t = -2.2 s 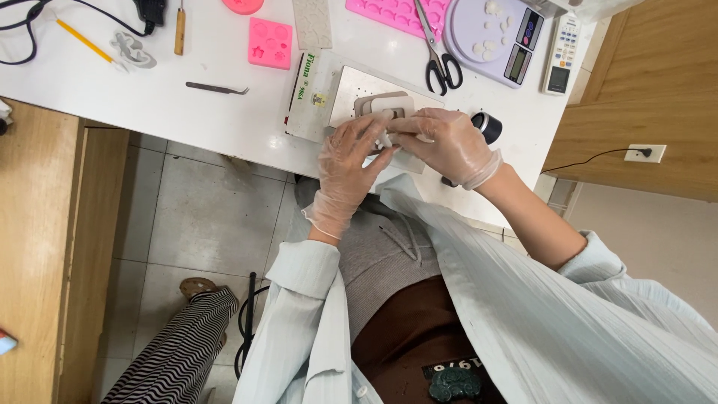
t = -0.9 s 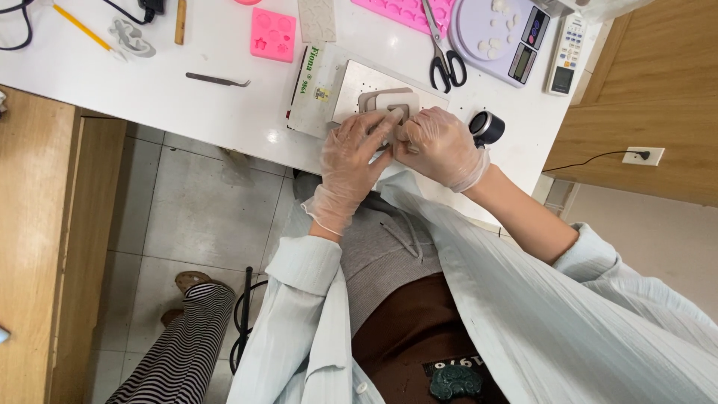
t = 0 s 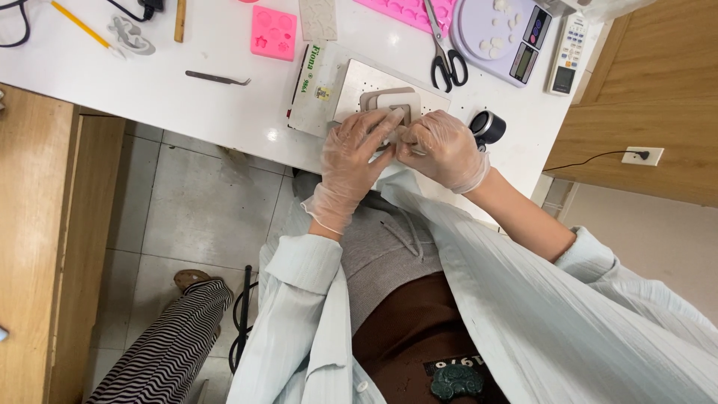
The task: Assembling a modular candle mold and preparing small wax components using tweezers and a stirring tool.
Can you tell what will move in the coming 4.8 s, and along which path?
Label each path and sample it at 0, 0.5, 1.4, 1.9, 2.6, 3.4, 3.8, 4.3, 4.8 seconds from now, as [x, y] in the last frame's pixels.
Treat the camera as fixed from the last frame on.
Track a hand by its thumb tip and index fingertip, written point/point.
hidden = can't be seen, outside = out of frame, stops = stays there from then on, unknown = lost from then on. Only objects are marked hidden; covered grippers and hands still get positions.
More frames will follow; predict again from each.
right hand: [401, 143]/[409, 139] [405, 140]/[413, 142] [400, 133]/[404, 121] [400, 136]/[408, 130] [400, 130]/[403, 121] stops

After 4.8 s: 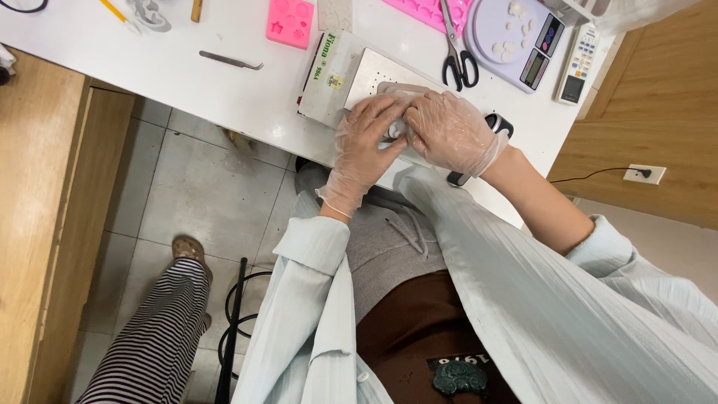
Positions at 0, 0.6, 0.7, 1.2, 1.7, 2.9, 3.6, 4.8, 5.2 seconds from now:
white square wax frame with decoration: [402, 117] [403, 117] [403, 117] [407, 117] [426, 114] [406, 104] [404, 106] [400, 96] [400, 94]
left hand: [406, 138]/[404, 100] [406, 142]/[408, 102] [407, 142]/[408, 102] [413, 145]/[411, 98] [430, 138]/[407, 83] [412, 124]/[402, 72] [407, 131]/[407, 83] [398, 110]/[401, 91] [399, 109]/[404, 86]
right hand: [411, 134]/[416, 120] [414, 130]/[419, 124] [414, 130]/[421, 124] [422, 126]/[422, 119] [443, 123]/[435, 123] [421, 112]/[421, 109] [413, 104]/[414, 102] stops

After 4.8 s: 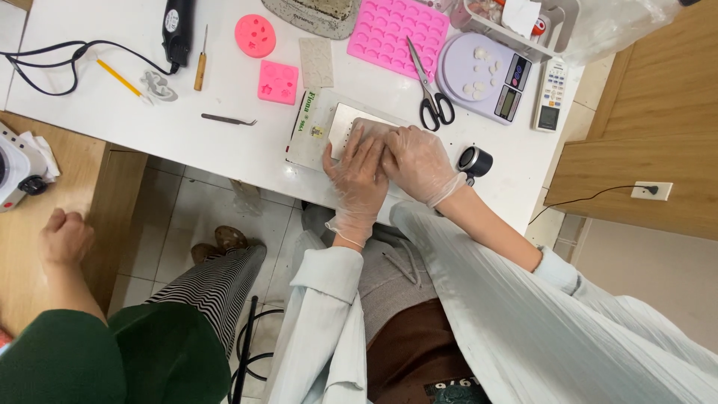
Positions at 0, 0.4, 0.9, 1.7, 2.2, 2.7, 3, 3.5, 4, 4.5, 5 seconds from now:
white square wax frame with decoration: [381, 144] [380, 143] hidden hidden hidden hidden [388, 145] [395, 155] [393, 155] [397, 144] [457, 132]
left hand: [382, 156]/[382, 139] [383, 155]/[384, 135] [384, 157]/[383, 140] [382, 157]/[383, 138] [381, 157]/[382, 137] [384, 157]/[383, 137] [388, 162]/[378, 128] [391, 165]/[361, 132] [372, 182]/[346, 161] [372, 152]/[357, 128] [449, 136]/[453, 105]
right hand: [387, 153]/[395, 147] [386, 152]/[391, 150] [386, 156]/[400, 148] [384, 153]/[393, 147] [383, 156]/[393, 148] [386, 151]/[397, 150] [397, 150]/[416, 152] [405, 175]/[400, 126] [397, 184]/[397, 124] [401, 178]/[408, 133] [485, 152]/[488, 88]

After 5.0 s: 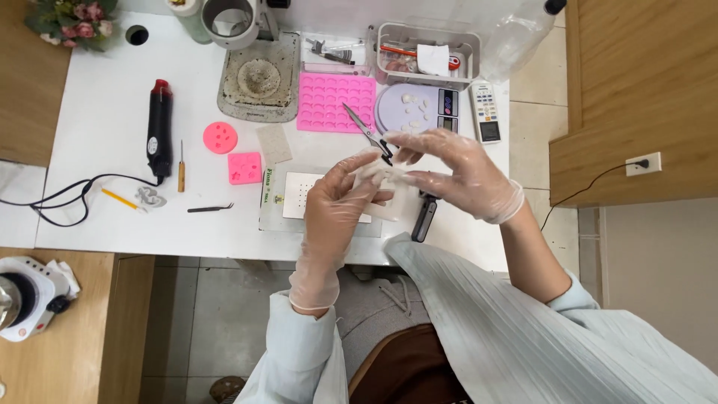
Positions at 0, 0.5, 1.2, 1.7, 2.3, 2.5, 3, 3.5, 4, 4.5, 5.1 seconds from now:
white square wax frame with decoration: [379, 176] [395, 189] [381, 192] [387, 221] [390, 229] [386, 228] [364, 239] [344, 263] [269, 226] [275, 214] [281, 208]
left hand: [375, 180]/[374, 155] [391, 176]/[394, 162] [378, 170]/[382, 161] [386, 195]/[394, 190] [389, 205]/[399, 199] [383, 203]/[394, 194] [355, 219]/[363, 206] [334, 247]/[340, 231] [259, 233]/[233, 196] [267, 230]/[236, 189] [264, 217]/[241, 178]
right hand: [406, 185]/[386, 138] [406, 180]/[398, 155] [395, 156]/[398, 148] [409, 204]/[396, 179] [406, 215]/[393, 197] [399, 208]/[395, 193] [367, 218]/[361, 205] [338, 234]/[342, 222] [305, 193]/[288, 183] [297, 197]/[288, 191] [308, 198]/[299, 189]

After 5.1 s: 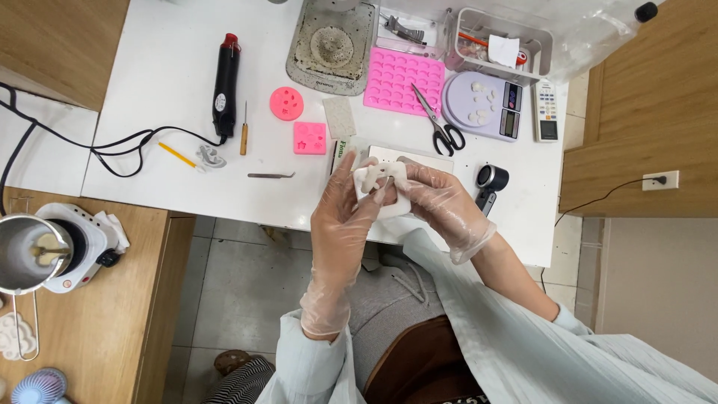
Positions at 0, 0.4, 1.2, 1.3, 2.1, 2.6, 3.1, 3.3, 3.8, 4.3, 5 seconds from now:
white square wax frame with decoration: [383, 189] [384, 193] [427, 188] [430, 189] [442, 203] [436, 210] [429, 215] [423, 215] [408, 239] [366, 303] [308, 352]
left hand: [377, 196]/[352, 152] [374, 195]/[370, 168] [422, 191]/[411, 160] [426, 193]/[413, 162] [435, 207]/[423, 177] [446, 217]/[420, 185] [415, 212]/[409, 191] [409, 211]/[406, 191] [411, 236]/[391, 212] [384, 303]/[346, 282] [338, 355]/[271, 347]
right hand: [408, 182]/[392, 170] [395, 194]/[392, 161] [442, 187]/[436, 160] [445, 189]/[439, 162] [453, 198]/[446, 169] [448, 208]/[438, 178] [451, 201]/[432, 183] [451, 193]/[430, 184] [435, 202]/[411, 197] [420, 238]/[384, 228] [375, 256]/[350, 238]

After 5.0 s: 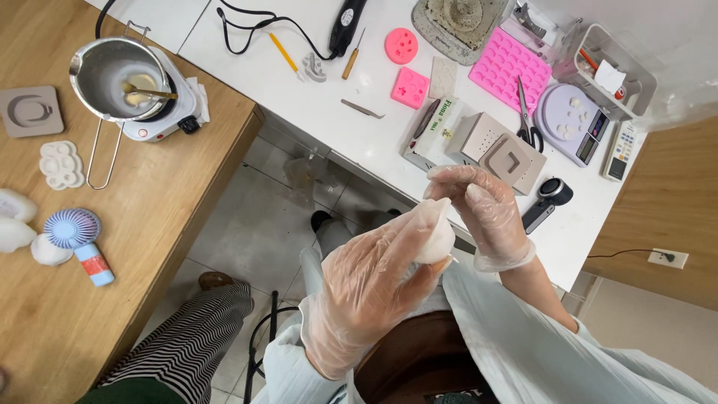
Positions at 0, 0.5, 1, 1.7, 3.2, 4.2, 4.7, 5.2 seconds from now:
white square wax frame with decoration: [433, 232] [398, 222] [335, 225] [334, 205] [287, 152] [287, 123] [283, 123] [277, 119]
long gold spoon: [150, 93] [150, 93] [150, 93] [222, 79] [260, 29] [242, 12] [207, 21] [149, 38]
left hand: [440, 254]/[424, 204] [417, 243]/[390, 200] [343, 237]/[310, 214] [335, 211]/[307, 201] [300, 154]/[265, 148] [308, 127]/[264, 111] [308, 125]/[263, 109] [298, 125]/[256, 107]
right hand: [475, 193]/[437, 178] [456, 183]/[426, 174] [308, 117]/[309, 101] [253, 87]/[248, 77] outside outside outside outside

